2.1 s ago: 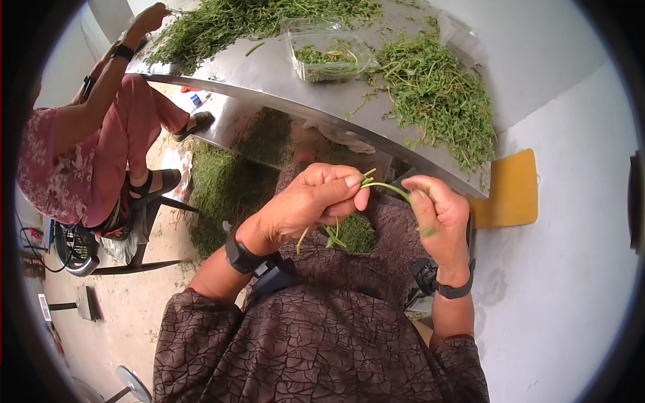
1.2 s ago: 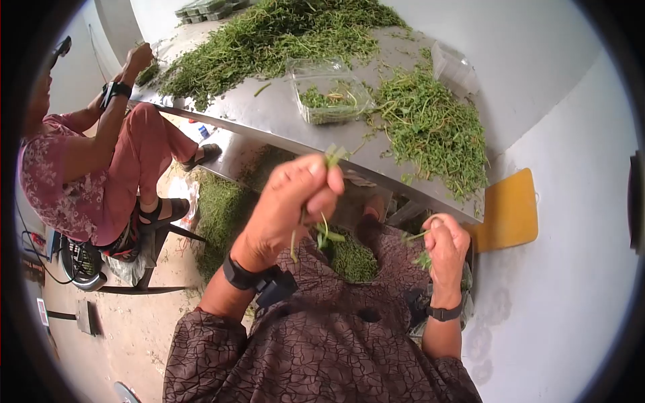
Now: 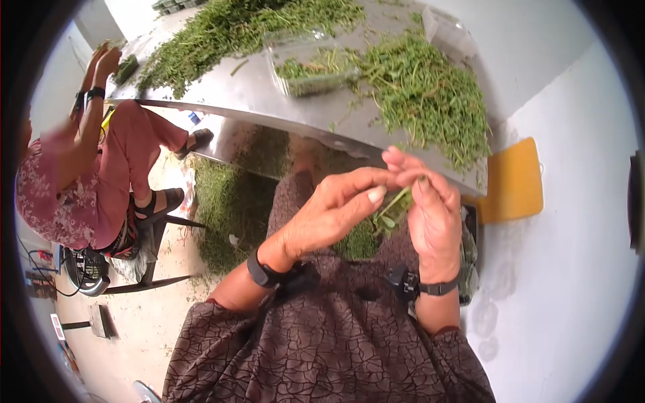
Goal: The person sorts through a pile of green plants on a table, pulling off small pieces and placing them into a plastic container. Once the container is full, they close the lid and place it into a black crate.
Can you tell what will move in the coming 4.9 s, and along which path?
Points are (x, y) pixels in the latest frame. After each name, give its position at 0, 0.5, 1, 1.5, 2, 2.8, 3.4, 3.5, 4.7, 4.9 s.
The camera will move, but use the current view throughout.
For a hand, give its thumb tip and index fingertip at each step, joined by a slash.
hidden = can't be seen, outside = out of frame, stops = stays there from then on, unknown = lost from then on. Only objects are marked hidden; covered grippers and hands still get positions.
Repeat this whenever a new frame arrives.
leafy green sprig: (393, 207) (378, 216) (286, 15) (330, 62) stops
left hand: (382, 194)/(398, 182) (394, 207)/(398, 227) (309, 0)/(318, 16) (342, 19)/(341, 27) (351, 65)/(345, 59) (335, 65)/(326, 76) (334, 63)/(323, 71) (343, 59)/(333, 65) (246, 75)/(245, 62) (247, 70)/(247, 61)
right hand: (416, 181)/(398, 174) (406, 188)/(385, 183) (423, 215)/(412, 221) (422, 219)/(413, 223) (420, 221)/(413, 224) (419, 222)/(413, 223) (419, 223)/(413, 223) (419, 223)/(413, 224) (412, 224)/(407, 225) (399, 232)/(395, 231)

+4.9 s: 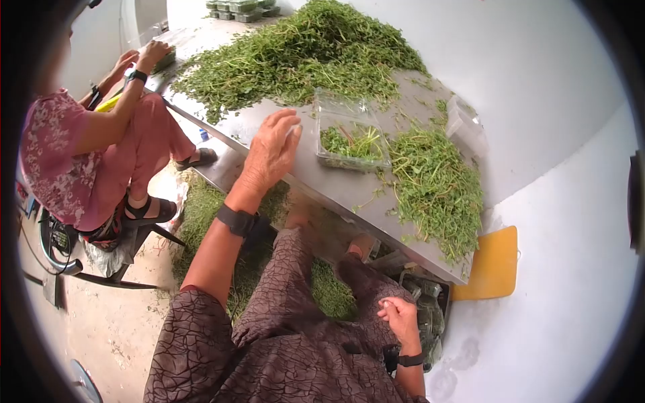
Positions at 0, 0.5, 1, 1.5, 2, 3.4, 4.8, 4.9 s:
clear plastic clamshell container: (352, 142) (352, 142) (352, 142) (352, 142) (352, 142) (352, 142) (339, 223) (342, 240)
thin green sprig: hidden hidden hidden hidden hidden (425, 218) (446, 227) (458, 241)
left hand: (295, 129)/(297, 119) (292, 121)/(291, 116) (291, 126)/(289, 123) (291, 127)/(288, 124) (292, 128)/(288, 124) (296, 117)/(289, 109) (308, 199)/(304, 192) (308, 226)/(305, 209)
right hand: (384, 304)/(380, 303) (452, 221)/(453, 206) (448, 172)/(441, 167) (468, 159)/(468, 166) (444, 165)/(439, 151) (429, 212)/(426, 207) (457, 224)/(454, 214) (478, 242)/(475, 228)

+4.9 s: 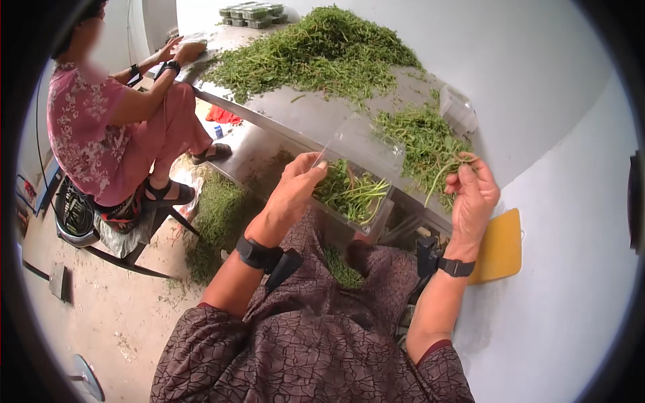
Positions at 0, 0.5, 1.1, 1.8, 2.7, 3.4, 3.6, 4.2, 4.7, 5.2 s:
clear plastic clamshell container: (353, 189) (354, 206) (358, 197) (335, 180) (331, 182) (336, 196) (336, 201) (331, 215) (338, 209) (327, 181)
left hand: (325, 168)/(322, 161) (322, 186)/(326, 178) (337, 193)/(341, 180) (301, 169)/(307, 160) (296, 171)/(301, 164) (302, 182)/(308, 173) (303, 186)/(309, 177) (301, 197)/(309, 187) (311, 194)/(316, 185) (294, 171)/(300, 162)
right hand: (464, 168)/(460, 158) (409, 195)/(411, 179) (354, 227)/(356, 211) (421, 153)/(421, 140) (426, 121)/(422, 117) (391, 168)/(391, 155) (378, 182)/(376, 162) (364, 215)/(358, 195) (368, 217)/(363, 203) (410, 132)/(405, 126)

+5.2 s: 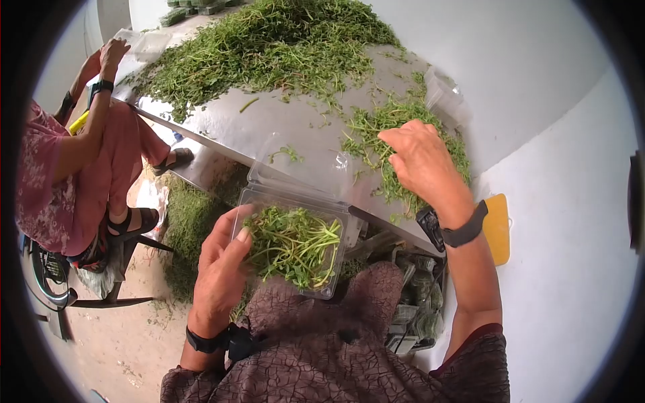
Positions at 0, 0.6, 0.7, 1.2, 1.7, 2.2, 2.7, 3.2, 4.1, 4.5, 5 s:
clear plastic clamshell container: (292, 240) (274, 227) (277, 225) (285, 229) (311, 240) (319, 256) (316, 257) (319, 255) (302, 233) (293, 228) (305, 235)
tuft of leafy green sprigs: hidden hidden (368, 122) (386, 105) (403, 120) (325, 256) (316, 270) (326, 262) hidden hidden hidden
long pale-stemmed sprig: hidden hidden hidden hidden hidden hidden hidden hidden hidden (413, 134) (445, 114)
left hand: (248, 232)/(255, 210) (230, 223)/(237, 201) (233, 221)/(239, 200) (240, 223)/(246, 203) (267, 228)/(273, 205) (271, 245)/(278, 219) (280, 249)/(290, 225) (282, 247)/(291, 225) (251, 226)/(261, 201) (244, 219)/(254, 195) (257, 224)/(264, 201)
right hand: (398, 149)/(392, 141) (380, 127)/(382, 125) (372, 133)/(378, 129) (394, 105)/(391, 96) (415, 132)/(403, 118) (373, 232)/(365, 214) (336, 288)/(330, 282) (355, 271)/(348, 269) (423, 149)/(419, 133) (420, 135)/(416, 128) (454, 115)/(451, 112)

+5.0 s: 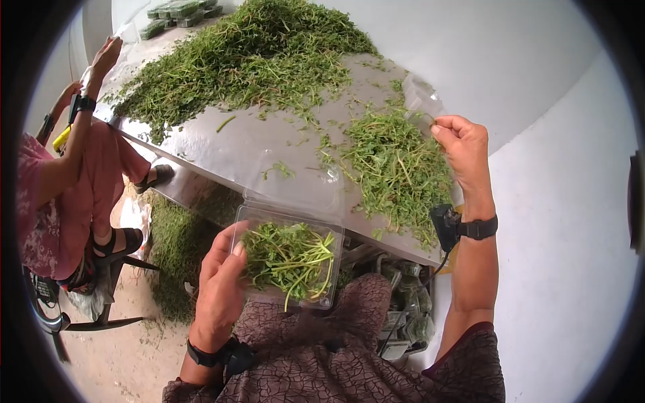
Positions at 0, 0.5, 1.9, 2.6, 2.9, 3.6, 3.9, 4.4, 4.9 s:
clear plastic clamshell container: (287, 256) (316, 263) (313, 284) (308, 280) (307, 276) (315, 264) (327, 268) (317, 272) (317, 275)
long pale-stemmed sprig: (423, 126) (430, 154) (320, 270) (306, 264) (303, 260) (318, 239) (332, 246) (322, 245) (322, 252)
left hand: (239, 249)/(245, 224) (270, 253)/(276, 231) (281, 278)/(284, 254) (285, 273)/(288, 249) (276, 267)/(284, 244) (271, 256)/(277, 235) (285, 264)/(289, 241) (270, 264)/(281, 239) (271, 269)/(280, 243)
right hand: (433, 126)/(429, 124) (452, 134)/(443, 122) (342, 284)/(341, 280) (334, 283)/(322, 263) (341, 276)/(324, 261) (333, 327)/(328, 315) (316, 333)/(319, 307) (370, 325)/(375, 300) (377, 313)/(383, 298)

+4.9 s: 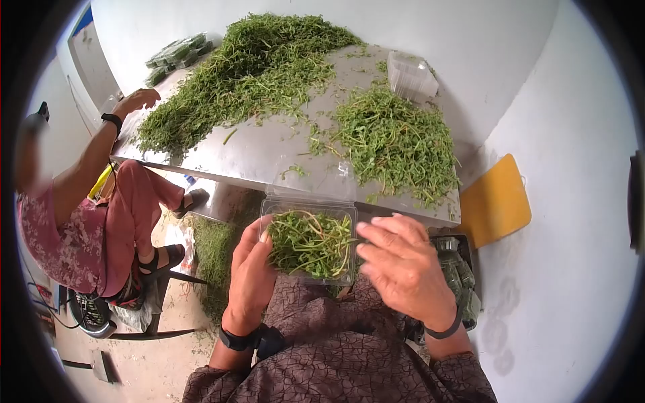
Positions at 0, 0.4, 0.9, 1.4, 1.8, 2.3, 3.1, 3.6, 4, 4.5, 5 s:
clear plastic clamshell container: (309, 240) (290, 226) (282, 219) (307, 222) (322, 224) (316, 234) (337, 279) (335, 275) (330, 271) (322, 261) (326, 237)
long pale-stemmed sprig: (310, 219) (291, 208) (285, 202) (309, 202) hidden hidden hidden hidden hidden hidden hidden
branched green sprig: hidden hidden (388, 128) (409, 92) (336, 171) (288, 224) (309, 258) (315, 256) (313, 255) (300, 246) (298, 235)
left hand: (265, 236)/(274, 216) (246, 226)/(254, 207) (244, 217)/(252, 200) (265, 215)/(273, 199) (280, 218)/(287, 202) (284, 234)/(290, 210) (309, 263)/(317, 240) (311, 259)/(322, 240) (308, 260)/(317, 233) (297, 252)/(305, 227) (297, 248)/(304, 224)
right hand: (364, 268)/(366, 251) (402, 146)/(393, 128) (398, 125)/(393, 123) (415, 97)/(414, 91) (350, 175)/(344, 162) (335, 246)/(317, 226) (322, 235)/(310, 231) (349, 238)/(348, 238) (348, 251)/(349, 245) (339, 257)/(329, 243) (317, 272)/(305, 254)

